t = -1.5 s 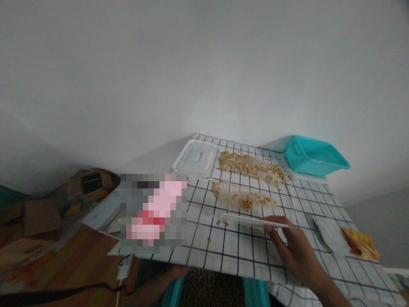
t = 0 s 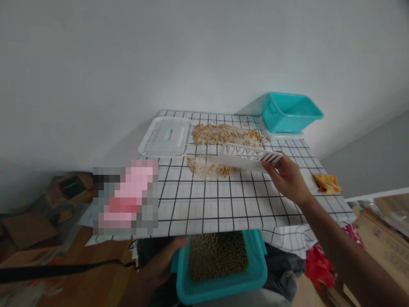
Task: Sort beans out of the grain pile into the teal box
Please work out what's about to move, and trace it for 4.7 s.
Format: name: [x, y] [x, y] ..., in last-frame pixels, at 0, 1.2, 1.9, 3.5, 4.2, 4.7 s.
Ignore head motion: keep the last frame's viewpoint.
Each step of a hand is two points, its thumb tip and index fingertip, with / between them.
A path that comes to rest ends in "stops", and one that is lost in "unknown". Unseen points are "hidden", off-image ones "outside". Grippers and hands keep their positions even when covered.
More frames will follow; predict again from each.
white slotted plastic divider: [248, 157] [249, 171] [253, 174] [262, 197] [268, 226] [250, 181]
teal box with beans: [220, 263] [229, 264] [231, 264] [234, 261] stops
left hand: [192, 236]/[197, 234] [199, 236]/[204, 235] [201, 237]/[207, 238] [206, 236]/[210, 237] stops
right hand: [265, 164]/[263, 161] [267, 177]/[264, 172] [270, 181]/[268, 174] [276, 204]/[273, 197] [286, 230]/[279, 220] [264, 190]/[263, 183]

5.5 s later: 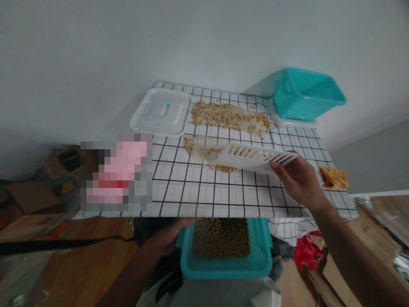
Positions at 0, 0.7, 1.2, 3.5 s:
white slotted plastic divider: [255, 159] [271, 172] [276, 212] [258, 190]
right hand: [273, 166]/[272, 161] [287, 185]/[287, 178] [295, 223]/[290, 213] [275, 202]/[274, 194]

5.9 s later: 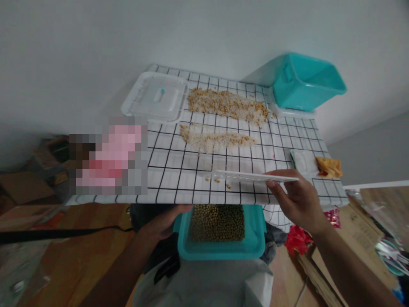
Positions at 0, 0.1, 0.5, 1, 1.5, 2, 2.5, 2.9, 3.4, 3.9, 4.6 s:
white slotted plastic divider: [252, 177] [255, 182] [259, 198] [247, 190] [254, 192] [230, 147] [237, 169] [241, 202] [234, 196] [231, 185] [218, 132]
teal box with beans: hidden hidden [220, 230] [220, 230] [211, 231] [209, 232] [209, 231] stops
right hand: [270, 186]/[268, 178] [272, 191]/[268, 183] [278, 205]/[274, 197] [266, 199]/[260, 192] [272, 200]/[267, 191] [249, 158]/[249, 151] [252, 176]/[248, 170] [261, 207]/[254, 197] [256, 202]/[247, 195] [255, 193]/[251, 185] [239, 136]/[235, 129]

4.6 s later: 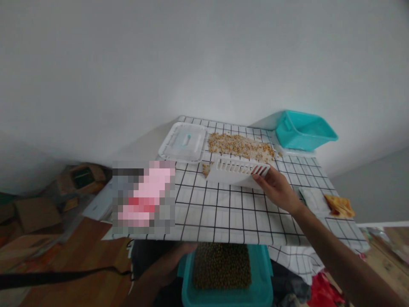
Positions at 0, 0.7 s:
white slotted plastic divider: [237, 172] [261, 156]
right hand: [256, 177]/[251, 170] [278, 159]/[273, 152]

